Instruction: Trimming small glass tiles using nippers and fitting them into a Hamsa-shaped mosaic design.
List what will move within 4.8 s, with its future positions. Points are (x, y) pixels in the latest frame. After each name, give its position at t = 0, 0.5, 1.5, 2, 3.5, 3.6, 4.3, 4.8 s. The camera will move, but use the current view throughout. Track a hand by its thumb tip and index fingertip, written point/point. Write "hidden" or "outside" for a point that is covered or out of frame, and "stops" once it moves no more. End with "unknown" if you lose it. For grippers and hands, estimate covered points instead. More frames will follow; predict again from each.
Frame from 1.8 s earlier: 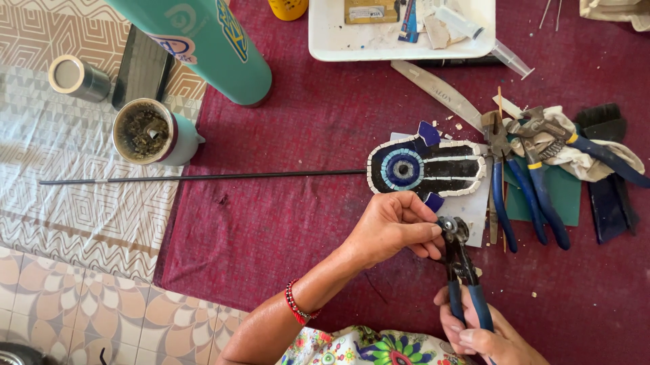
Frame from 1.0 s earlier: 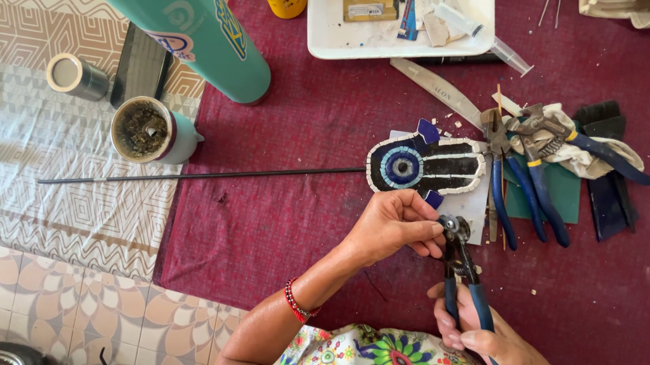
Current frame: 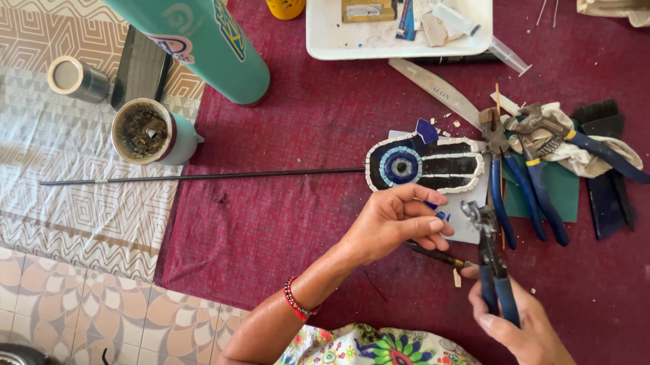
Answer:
blue-handled wheeled tile nippers: (492, 264) (508, 259) (496, 258) (482, 261) (474, 260) (472, 261) (463, 268) (462, 268)
small blue glass tile: (442, 216) (433, 204) (435, 203) (435, 201) (438, 215) (439, 217) (436, 221) (435, 222)
left hand: (440, 226)/(445, 205) (431, 211)/(442, 192) (429, 204)/(427, 202) (429, 204)/(426, 202) (435, 217)/(438, 215) (435, 216)/(436, 215) (433, 226)/(428, 218) (432, 227)/(428, 219)
right hand: (481, 317)/(464, 281) (491, 303)/(488, 272) (487, 314)/(468, 281) (481, 318)/(456, 286) (474, 318)/(449, 287) (472, 319)/(447, 288) (457, 324)/(439, 293) (461, 325)/(438, 296)

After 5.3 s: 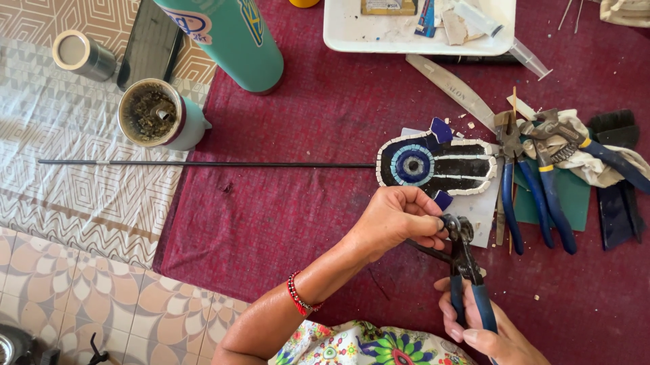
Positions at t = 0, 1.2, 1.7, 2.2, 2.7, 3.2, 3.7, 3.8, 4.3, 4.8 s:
blue-handled wheeled tile nippers: (465, 270) (479, 267) (476, 269) stops
small blue glass tile: (443, 221) (389, 163) (389, 157) hidden hidden hidden hidden hidden hidden hidden
left hand: (440, 224)/(437, 216) (389, 169)/(390, 162) (381, 159)/(393, 144) (376, 156)/(389, 134) (380, 158)/(383, 131) (382, 156)/(384, 134) (373, 158)/(377, 136) (373, 157)/(378, 137) (374, 156)/(381, 140) (374, 155)/(383, 143)
right hand: (464, 325)/(435, 290) (502, 311)/(517, 254) (509, 294)/(515, 249) (516, 282)/(515, 251) (519, 280)/(514, 251) (514, 285)/(514, 251) (507, 290)/(514, 252) (515, 282)/(515, 252) stops

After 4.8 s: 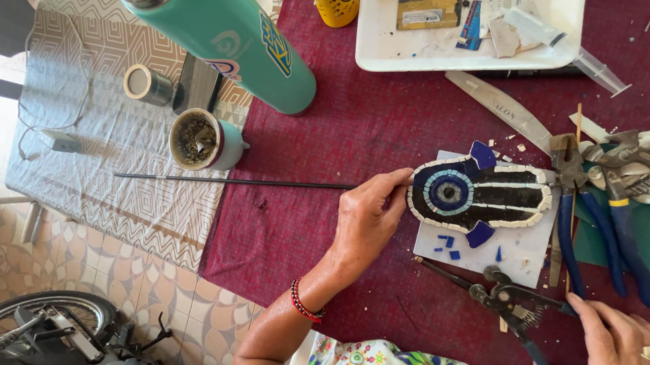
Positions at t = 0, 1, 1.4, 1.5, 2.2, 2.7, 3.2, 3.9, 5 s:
blue-handled wheeled tile nippers: (517, 306) (517, 306) (517, 306) (517, 306) (568, 334) (576, 322) (543, 320) (517, 317) (513, 328)
small blue glass tile: hidden hidden hidden hidden (477, 217) (493, 242) (492, 256) (501, 268) (502, 283)
left hand: (401, 185)/(411, 173) (407, 188)/(411, 166) (416, 189)/(417, 174) (416, 189)/(417, 175) (468, 221)/(468, 224) (489, 255)/(507, 239) (490, 262)/(487, 260) (499, 274)/(490, 269) (501, 287)/(494, 283)
right hand: (573, 330)/(573, 295) (573, 333)/(574, 295) (583, 323)/(574, 295) (581, 324)/(573, 294) outside/(617, 308) outside/(522, 338) outside/(501, 332) outside/(480, 335) outside/(480, 363)

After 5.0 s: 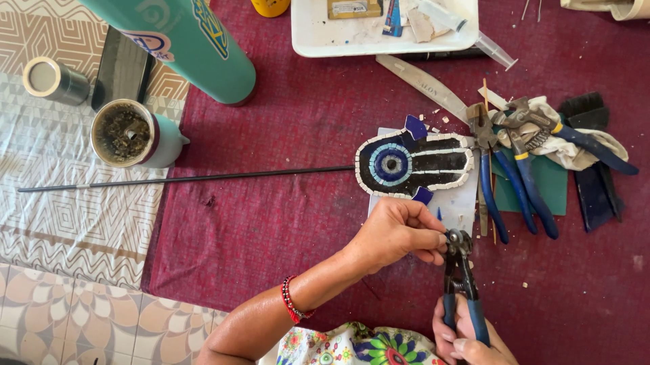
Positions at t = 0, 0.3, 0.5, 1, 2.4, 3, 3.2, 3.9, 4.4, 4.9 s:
blue-handled wheeled tile nippers: (460, 281) (462, 284) (469, 282) (476, 272) (464, 272) (463, 271) (464, 271) (465, 276) (463, 274) (469, 271)
small blue glass tile: (447, 236) (448, 240) (453, 238) (453, 223) (446, 224) (441, 223) (444, 223) (445, 230) stops
left hand: (446, 239)/(440, 237) (448, 242)/(443, 239) (450, 241)/(446, 237) (448, 229)/(446, 223) (444, 228)/(436, 226) (440, 228)/(435, 225) (441, 228)/(438, 224) (438, 232)/(439, 227) stops
right hand: (455, 340)/(437, 319) (444, 337)/(448, 327) (463, 339)/(445, 322) (461, 332)/(441, 304) (459, 329)/(430, 293) (462, 327)/(435, 302) (463, 327)/(437, 304) (473, 335)/(421, 297) (465, 331)/(422, 298) (466, 324)/(434, 292)

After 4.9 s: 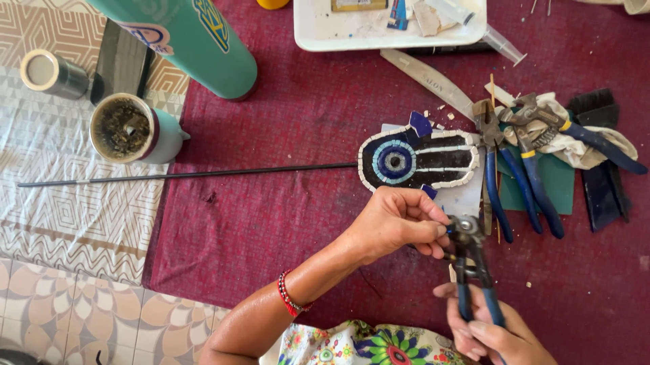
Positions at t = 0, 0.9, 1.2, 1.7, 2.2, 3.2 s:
blue-handled wheeled tile nippers: (473, 271) (502, 251) (496, 252) (474, 250) (455, 251) (421, 237)
small blue glass tile: (449, 228) (432, 191) (428, 189) (396, 195) (367, 173) hidden
left hand: (444, 232)/(445, 226) (430, 198)/(433, 186) (427, 198)/(423, 188) (393, 198)/(390, 196) (361, 177)/(360, 177) (354, 150)/(353, 148)
right hand: (470, 325)/(437, 292) (473, 291)/(538, 252) (468, 288)/(539, 252) (445, 286)/(495, 251) (422, 286)/(474, 246) (373, 161)/(372, 149)

